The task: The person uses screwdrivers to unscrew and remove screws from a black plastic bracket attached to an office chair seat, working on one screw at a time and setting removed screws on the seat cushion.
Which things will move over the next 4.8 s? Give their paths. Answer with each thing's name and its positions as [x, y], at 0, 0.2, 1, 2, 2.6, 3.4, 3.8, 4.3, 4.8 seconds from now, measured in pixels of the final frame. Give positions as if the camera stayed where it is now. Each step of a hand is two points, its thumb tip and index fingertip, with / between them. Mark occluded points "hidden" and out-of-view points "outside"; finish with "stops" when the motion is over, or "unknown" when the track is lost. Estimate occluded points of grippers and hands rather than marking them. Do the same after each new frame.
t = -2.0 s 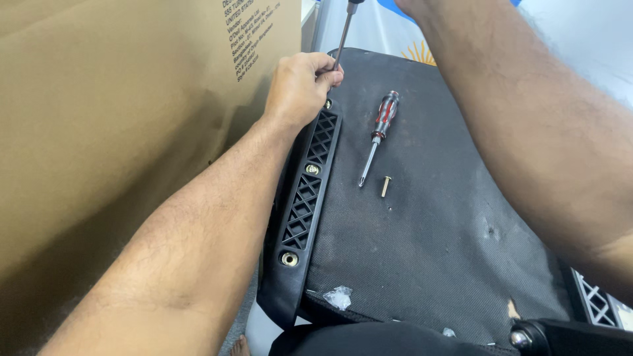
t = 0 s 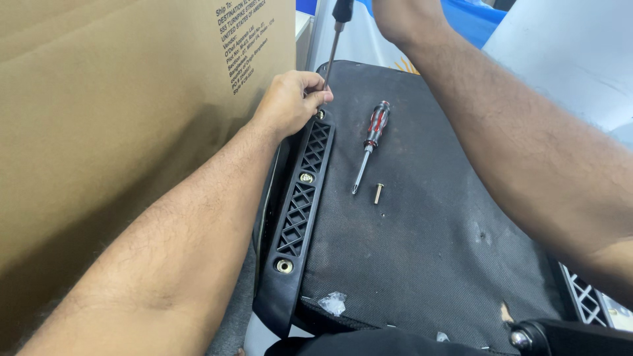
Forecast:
long black-handled screwdriver: [337, 33] [332, 33] [378, 25] [428, 153] [359, 172] stops
red and black screwdriver: [370, 145] [370, 145] [370, 145] [372, 79] [314, 49] [315, 53] [329, 63] stops
left hand: [329, 96]/[325, 96] [330, 98]/[319, 97] [340, 87]/[330, 95] [369, 82]/[368, 71] [331, 16]/[330, 35] [326, 41]/[328, 27] [338, 65]/[343, 59] [332, 79]/[333, 65] [329, 81]/[327, 75]

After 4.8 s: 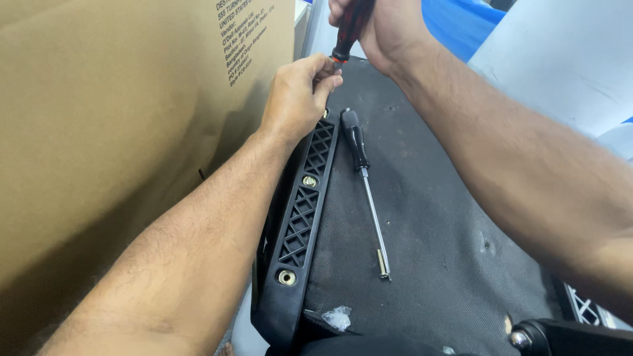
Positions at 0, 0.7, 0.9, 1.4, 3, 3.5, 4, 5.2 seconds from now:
red and black screwdriver: [339, 55] [331, 56] [335, 54] [334, 52] [338, 45] [332, 48] [338, 52] [414, 33]
left hand: [336, 76]/[334, 69] [335, 83]/[327, 79] [335, 86]/[331, 83] [337, 90]/[321, 89] [353, 60]/[333, 51] [355, 48]/[345, 35] [354, 56]/[335, 49] [328, 103]/[332, 100]

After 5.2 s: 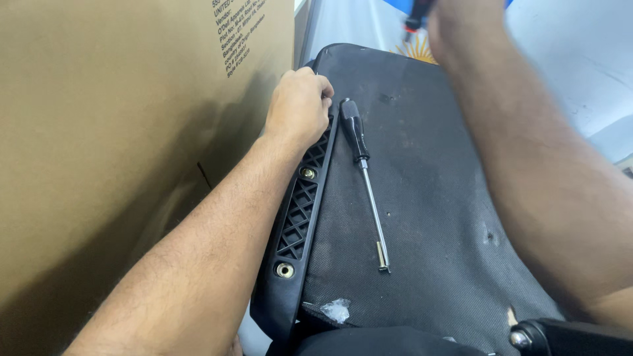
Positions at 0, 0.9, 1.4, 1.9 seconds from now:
long black-handled screwdriver: [365, 170] [363, 174] [388, 85] [364, 7]
red and black screwdriver: [412, 25] [404, 109] [400, 152] [400, 152]
left hand: [326, 98]/[330, 95] [319, 108]/[314, 97] [345, 86]/[342, 79] [335, 80]/[343, 80]
right hand: outside [341, 151]/[360, 105] [396, 48]/[396, 28] outside

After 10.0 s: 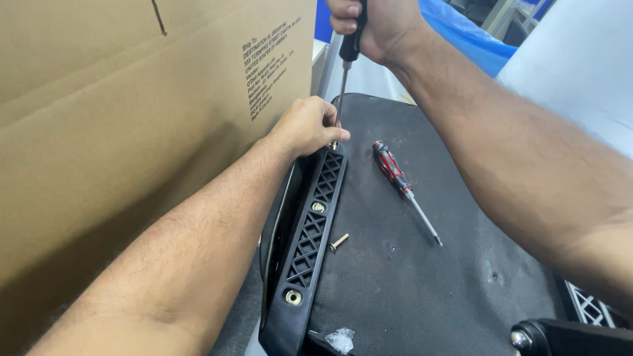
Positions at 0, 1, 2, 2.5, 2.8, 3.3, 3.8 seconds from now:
long black-handled screwdriver: [346, 69] hidden [363, 72] [353, 70] stops
left hand: [343, 138]/[329, 135] [330, 141]/[333, 138] stops

